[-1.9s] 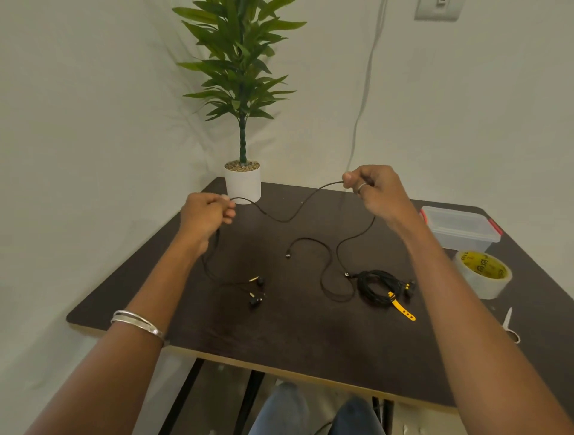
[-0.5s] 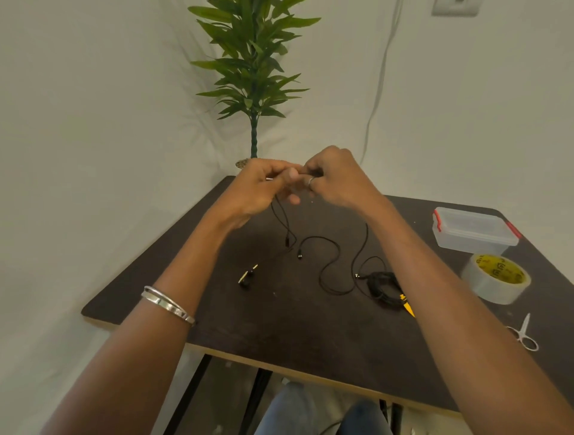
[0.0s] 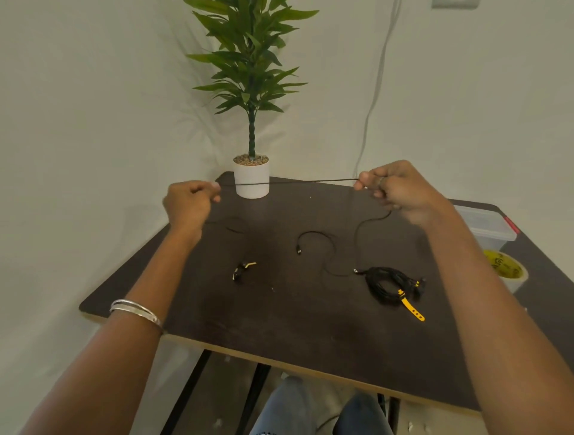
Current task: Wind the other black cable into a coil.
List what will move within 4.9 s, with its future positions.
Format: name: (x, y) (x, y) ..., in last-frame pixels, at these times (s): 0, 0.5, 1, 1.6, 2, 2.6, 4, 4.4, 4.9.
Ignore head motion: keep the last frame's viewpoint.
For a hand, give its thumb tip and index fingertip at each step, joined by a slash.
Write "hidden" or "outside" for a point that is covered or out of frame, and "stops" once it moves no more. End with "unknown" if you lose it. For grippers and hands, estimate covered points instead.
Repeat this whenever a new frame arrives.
black earphone cable: (287, 182) (306, 188) (306, 162) (329, 184) (308, 182) (331, 171) (296, 233) (309, 237) (305, 242)
left hand: (217, 183)/(222, 188) (295, 189)/(301, 199) (269, 187)/(264, 177) (326, 191)/(328, 191) (291, 171)/(298, 190) (267, 177)/(272, 195) (287, 198)/(273, 171) (300, 222)/(291, 197) (305, 243)/(301, 207)
right hand: (358, 172)/(355, 189) (312, 180)/(312, 199) (340, 179)/(343, 180) (347, 159)/(341, 147) (365, 179)/(362, 203) (408, 166)/(394, 169) (296, 236)/(304, 246) (327, 219)/(326, 224) (321, 233)/(318, 236)

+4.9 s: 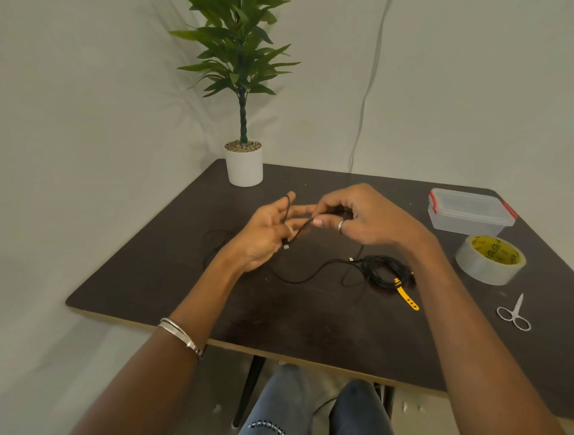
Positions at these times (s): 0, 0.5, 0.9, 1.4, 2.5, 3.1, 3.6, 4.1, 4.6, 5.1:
black earphone cable: (299, 231) (313, 237) (283, 229) (314, 241) (268, 231) (306, 246) (283, 220) (311, 248) (300, 201) (267, 197)
left hand: (299, 232)/(295, 195) (324, 235)/(344, 208) (279, 199)/(285, 179) (319, 235)/(335, 221) (259, 206)/(262, 194) (313, 235)/(331, 231) (293, 206)/(296, 186) (319, 239)/(337, 227) (290, 185)/(312, 176) (247, 180)/(268, 171)
right hand: (315, 222)/(312, 225) (330, 209)/(323, 210) (299, 252)/(293, 254) (320, 195)/(319, 195) (316, 242)/(313, 245) (316, 203)/(324, 201) (295, 248)/(290, 253) (323, 215)/(321, 212) (313, 220)/(307, 223) (315, 241)/(304, 244)

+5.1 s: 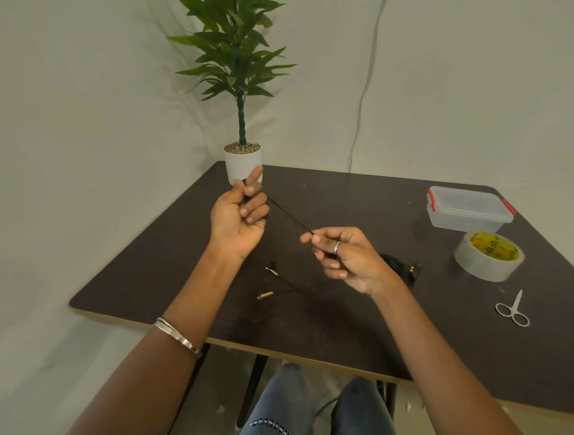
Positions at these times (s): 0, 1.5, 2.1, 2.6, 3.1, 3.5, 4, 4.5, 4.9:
black earphone cable: (265, 197) (296, 212) (268, 219) (260, 206) (281, 218) (283, 218) (271, 216) (299, 251) (305, 255)
left hand: (244, 180)/(265, 172) (299, 214)/(326, 200) (270, 200)/(277, 191) (240, 187)/(269, 185) (271, 189)/(279, 215) (272, 188)/(287, 209) (273, 198)/(284, 191) (304, 246)/(318, 249) (308, 250)/(311, 259)
right hand: (313, 239)/(302, 243) (317, 210)/(313, 225) (295, 262)/(293, 268) (313, 255)/(312, 245) (293, 210)/(281, 207) (306, 206)/(299, 211) (284, 259)/(285, 261) (301, 244)/(295, 240) (300, 244)/(294, 240)

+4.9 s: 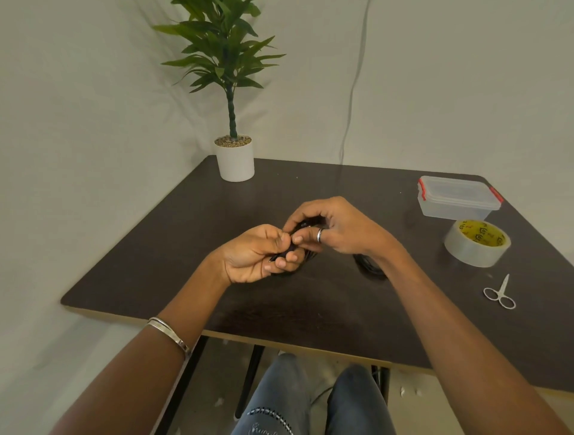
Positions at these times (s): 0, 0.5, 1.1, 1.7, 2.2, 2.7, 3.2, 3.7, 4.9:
black earphone cable: (298, 246) (303, 252) (302, 262) (304, 246) (303, 246) (304, 246) (307, 246) (292, 260) (289, 258)
left hand: (300, 240)/(304, 250) (304, 232)/(307, 239) (300, 249)/(301, 246) (295, 235)/(298, 233) (295, 232)/(301, 228) (295, 239)/(298, 231) (298, 240)/(300, 236) (287, 246)/(292, 245) (248, 219)/(256, 219)
right hand: (293, 235)/(286, 231) (305, 234)/(302, 230) (307, 232)/(302, 227) (317, 237)/(306, 233) (309, 242)/(305, 230) (301, 234)/(294, 229) (311, 231)/(307, 223) (317, 254)/(306, 247) (349, 233)/(343, 229)

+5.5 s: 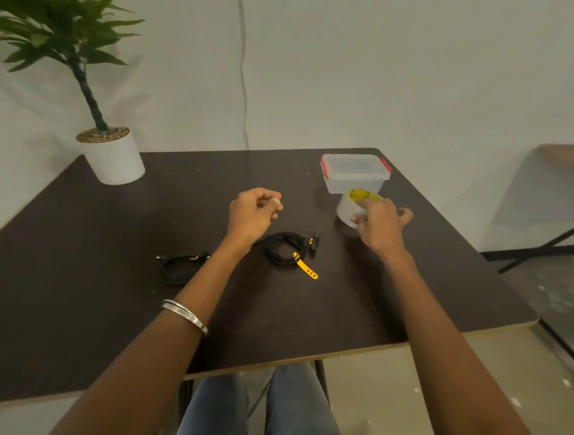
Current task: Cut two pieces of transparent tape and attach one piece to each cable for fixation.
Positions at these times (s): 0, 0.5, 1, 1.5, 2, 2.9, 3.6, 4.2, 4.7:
roll of transparent tape: (358, 207) (249, 183) (231, 197) (232, 199) (231, 199) (256, 201) (258, 202) (256, 201) (265, 202)
small scissors: (393, 257) (393, 257) (393, 257) (393, 257) (393, 257) (393, 257) (393, 257) (393, 257) (351, 240)
left hand: (274, 199)/(280, 199) (235, 187)/(232, 182) (214, 201)/(214, 202) (205, 205)/(213, 206) (208, 205)/(212, 201) (230, 208)/(233, 209) (219, 187)/(223, 189) (220, 197)/(223, 198) (232, 198)/(234, 198)
right hand: (362, 217)/(354, 206) (254, 194)/(249, 177) (233, 207)/(228, 192) (236, 210)/(230, 198) (237, 205)/(230, 192) (265, 183)/(253, 180) (247, 196)/(243, 185) (270, 194)/(273, 172) (392, 238)/(404, 244)

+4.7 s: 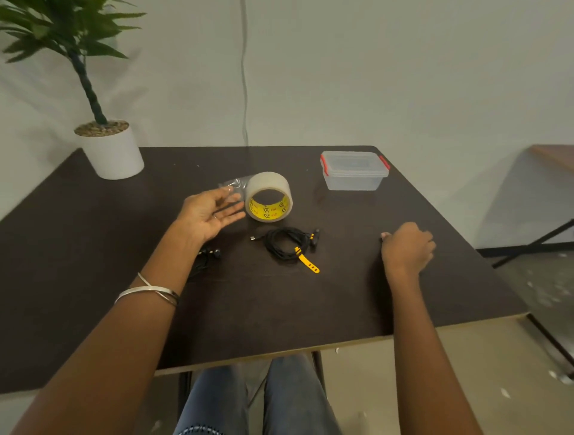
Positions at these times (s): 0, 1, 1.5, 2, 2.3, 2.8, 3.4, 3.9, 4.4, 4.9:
roll of transparent tape: (268, 197) (264, 196) (264, 196) (257, 200) (258, 200) (264, 200) (274, 194) stops
small scissors: (351, 235) (256, 196) (259, 199) (248, 180) (249, 180) (259, 177) (254, 213) (251, 206) (250, 206) (252, 211)
left hand: (235, 193)/(236, 193) (237, 187)/(238, 185) (234, 189)/(236, 184) (223, 198)/(225, 196) (228, 203)/(226, 203) (236, 197)/(233, 197) (243, 184)/(244, 184) stops
right hand: (391, 234)/(403, 239) (263, 203)/(257, 185) (271, 201)/(271, 201) (257, 186)/(259, 180) (255, 186)/(260, 180) (260, 185)/(267, 182) (244, 210)/(255, 238) (242, 206)/(249, 234) (242, 206)/(249, 233) (243, 210)/(250, 237)

